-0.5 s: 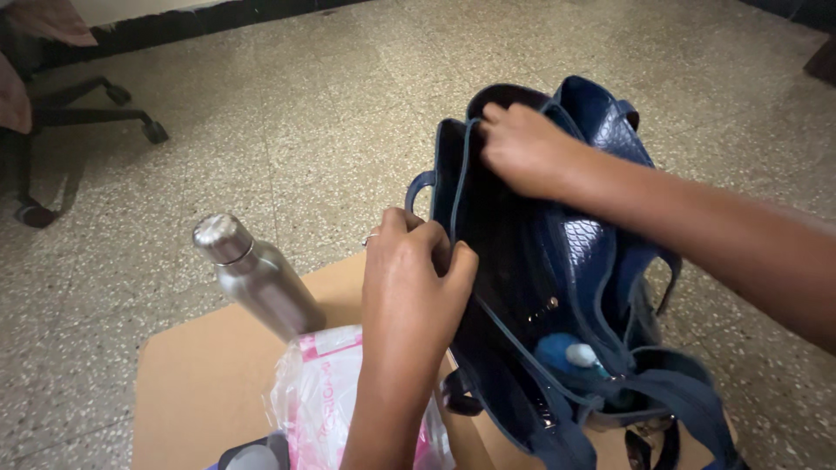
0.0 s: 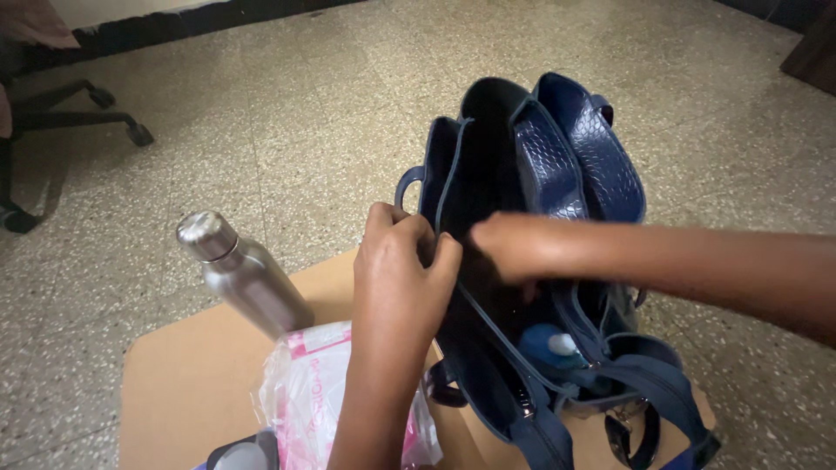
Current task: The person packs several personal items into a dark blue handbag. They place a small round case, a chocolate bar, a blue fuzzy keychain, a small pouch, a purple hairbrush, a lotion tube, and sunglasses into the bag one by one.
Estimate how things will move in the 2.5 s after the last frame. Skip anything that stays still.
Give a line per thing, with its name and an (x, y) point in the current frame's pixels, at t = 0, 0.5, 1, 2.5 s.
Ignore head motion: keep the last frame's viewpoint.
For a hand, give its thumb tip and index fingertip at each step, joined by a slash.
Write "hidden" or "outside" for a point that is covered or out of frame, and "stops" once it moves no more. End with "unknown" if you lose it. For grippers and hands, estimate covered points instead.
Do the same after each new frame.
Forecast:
dark blue handbag: (538, 268) (535, 266) (542, 266) (517, 321)
left hand: (448, 237)/(427, 253) (451, 237)/(429, 251) (457, 234)/(427, 201) (302, 377)/(253, 341)
right hand: (507, 276)/(502, 269) (487, 299)/(490, 293) (493, 278)/(466, 202) outside/(257, 429)

